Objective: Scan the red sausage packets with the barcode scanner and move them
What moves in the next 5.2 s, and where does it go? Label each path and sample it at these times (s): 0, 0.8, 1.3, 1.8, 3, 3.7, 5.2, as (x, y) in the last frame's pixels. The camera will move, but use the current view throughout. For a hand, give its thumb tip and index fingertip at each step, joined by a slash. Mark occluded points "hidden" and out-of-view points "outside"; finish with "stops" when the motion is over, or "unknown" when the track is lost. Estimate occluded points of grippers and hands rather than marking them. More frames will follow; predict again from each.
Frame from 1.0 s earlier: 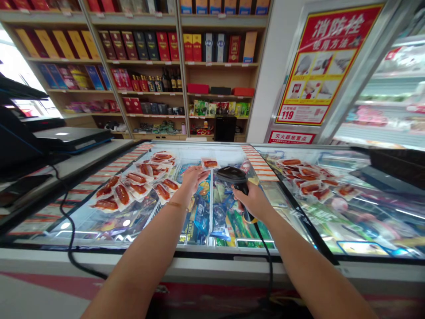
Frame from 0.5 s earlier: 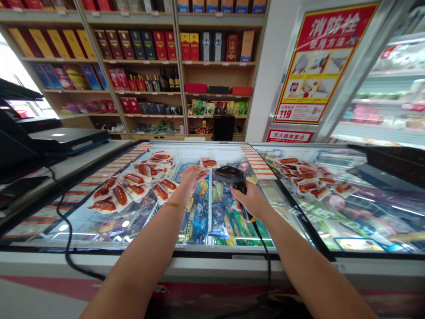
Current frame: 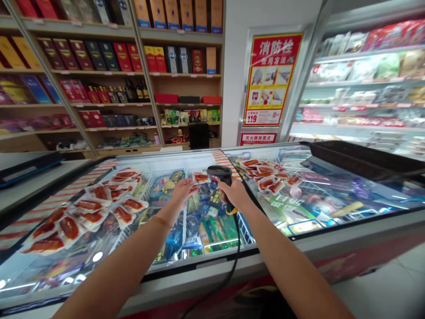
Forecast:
black corded barcode scanner: (222, 177) (271, 171) (218, 174) (224, 179) (208, 184) (194, 193) (282, 167)
red sausage packet: (134, 205) (134, 205) (134, 205) hidden (180, 180) (179, 176) hidden
left hand: (195, 182)/(193, 182) (231, 167)/(228, 164) (144, 187)/(135, 187) unknown
right hand: (218, 184)/(221, 185) (267, 175)/(270, 177) (212, 179)/(216, 180) (217, 183)/(222, 183) (205, 195)/(207, 192) (196, 207)/(198, 204) (275, 172)/(278, 174)

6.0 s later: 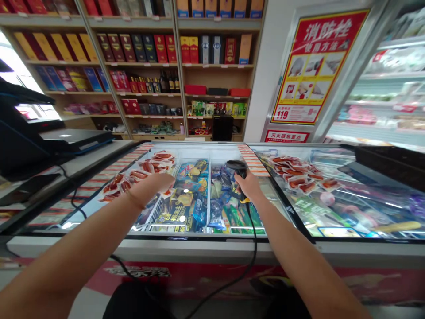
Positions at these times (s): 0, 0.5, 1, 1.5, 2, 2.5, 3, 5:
black corded barcode scanner: (238, 170) (249, 171) (242, 173) (237, 174) (226, 179) (226, 180) (274, 166) (244, 171)
red sausage packet: (195, 180) (212, 176) (212, 178) (208, 171) (204, 164) (205, 164) (230, 158) hidden
left hand: (176, 179)/(172, 179) (210, 175)/(210, 169) (206, 183)/(203, 182) (202, 172)/(202, 173) (197, 166)/(199, 166) (197, 166)/(199, 166) (223, 161)/(222, 162) (149, 157)/(149, 158)
right hand: (235, 176)/(238, 176) (243, 174)/(246, 177) (238, 178)/(240, 178) (234, 182)/(235, 181) (227, 191)/(229, 190) (227, 192)/(228, 191) (268, 171)/(271, 174) (238, 175)/(242, 175)

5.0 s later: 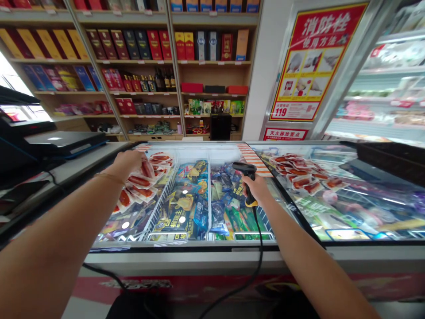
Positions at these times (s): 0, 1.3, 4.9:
black corded barcode scanner: (246, 173) (229, 180) (240, 174)
red sausage packet: (147, 167) (208, 163) hidden
red sausage packet: (138, 181) (138, 181) (175, 168)
left hand: (144, 160)/(145, 161) (200, 167)/(202, 167) (175, 164)/(170, 166)
right hand: (240, 177)/(244, 177) (230, 193)/(231, 190) (234, 179)/(237, 179)

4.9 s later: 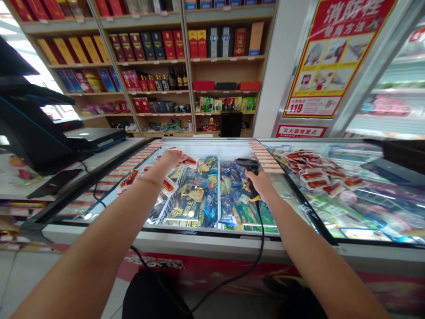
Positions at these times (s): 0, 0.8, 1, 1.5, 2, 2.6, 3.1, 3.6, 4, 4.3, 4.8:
black corded barcode scanner: (250, 168) (240, 170) (236, 171) (237, 172) (282, 165) (361, 173) (296, 163) (252, 167) (255, 167) (252, 168) (246, 172)
red sausage packet: (188, 160) (221, 156) (219, 155) (219, 156) (247, 160) hidden hidden hidden hidden hidden hidden
red sausage packet: (168, 185) (168, 185) (168, 185) (168, 185) (168, 185) (168, 185) (168, 185) (168, 185) (226, 176) (233, 172) (229, 161)
left hand: (188, 157)/(184, 159) (214, 157)/(214, 156) (212, 156)/(212, 155) (212, 157)/(212, 156) (243, 160)/(239, 160) (304, 162)/(299, 155) (237, 170)/(237, 163) (171, 188)/(175, 186) (216, 180)/(218, 175) (226, 176)/(219, 170) (217, 165)/(218, 166)
right hand: (244, 172)/(247, 173) (238, 180)/(241, 180) (235, 184)/(237, 182) (236, 183)/(237, 181) (277, 173)/(281, 175) (349, 177)/(353, 182) (288, 168)/(292, 170) (247, 171)/(251, 172) (249, 173)/(252, 172) (248, 175)/(249, 175) (244, 181)/(245, 180)

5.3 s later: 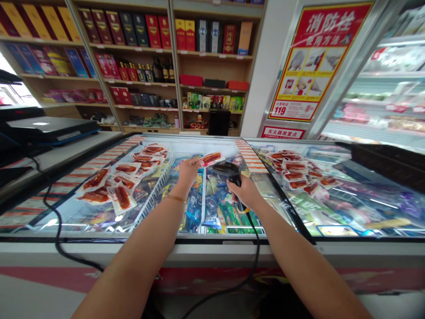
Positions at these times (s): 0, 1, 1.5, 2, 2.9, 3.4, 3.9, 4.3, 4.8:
black corded barcode scanner: (229, 172) (340, 166) (334, 164) (267, 160) (244, 166) (239, 167) (240, 167) (238, 168) (237, 169)
red sausage packet: (212, 158) (289, 149) hidden hidden hidden hidden hidden hidden hidden
red sausage packet: hidden hidden hidden hidden (198, 164) (207, 170) (205, 173) (208, 173) (213, 179)
left hand: (200, 162)/(202, 161) (270, 151)/(270, 154) (276, 151)/(274, 151) unknown
right hand: (228, 184)/(229, 184) (327, 169)/(333, 173) (323, 167)/(328, 170) (260, 164)/(263, 166) (238, 171)/(241, 172) (234, 174)/(236, 173) (235, 174)/(238, 175) (233, 175)/(235, 175) (232, 176)/(234, 175)

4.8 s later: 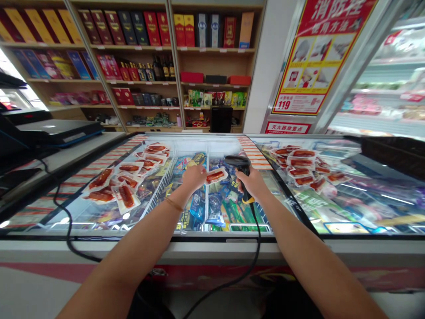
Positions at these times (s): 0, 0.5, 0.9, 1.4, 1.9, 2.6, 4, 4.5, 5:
black corded barcode scanner: (240, 166) (238, 167) (233, 168) (223, 174) (228, 168) (367, 168) (243, 160) (246, 164) (244, 164)
red sausage packet: (215, 176) (211, 170) (202, 159) (203, 156) (203, 159) (300, 156) hidden hidden hidden
left hand: (205, 174)/(206, 174) (202, 173)/(202, 170) (194, 162)/(193, 164) (193, 158)/(192, 160) (197, 162)/(194, 164) (290, 156)/(286, 155) (156, 160)/(145, 156) unknown
right hand: (235, 173)/(237, 172) (234, 175)/(236, 174) (229, 179)/(231, 176) (223, 187)/(225, 185) (229, 180)/(230, 179) (352, 171)/(357, 175) (238, 166)/(242, 167) (239, 169)/(243, 170) (239, 171)/(242, 171)

